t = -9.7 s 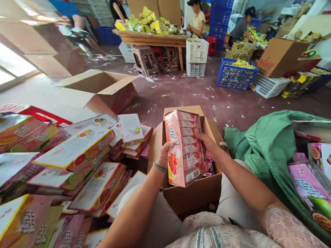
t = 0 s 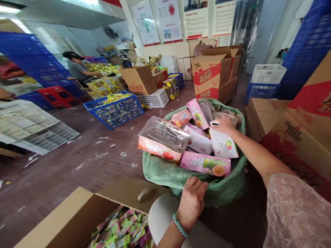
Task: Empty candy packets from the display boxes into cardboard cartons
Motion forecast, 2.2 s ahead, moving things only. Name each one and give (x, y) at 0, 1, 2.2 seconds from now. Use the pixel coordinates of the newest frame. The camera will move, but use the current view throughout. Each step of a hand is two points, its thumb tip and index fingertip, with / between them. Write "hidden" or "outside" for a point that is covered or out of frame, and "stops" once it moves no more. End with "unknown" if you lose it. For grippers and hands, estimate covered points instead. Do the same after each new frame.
green woven sack: (192, 162) (155, 218) (155, 218)
right hand: (211, 127)/(216, 120) (141, 210)/(129, 211) outside

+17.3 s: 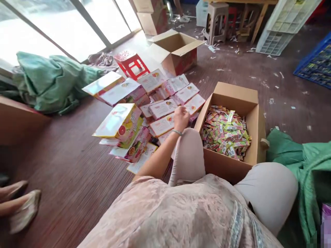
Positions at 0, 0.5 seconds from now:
left hand: (188, 113)/(187, 109) (165, 134)/(163, 120)

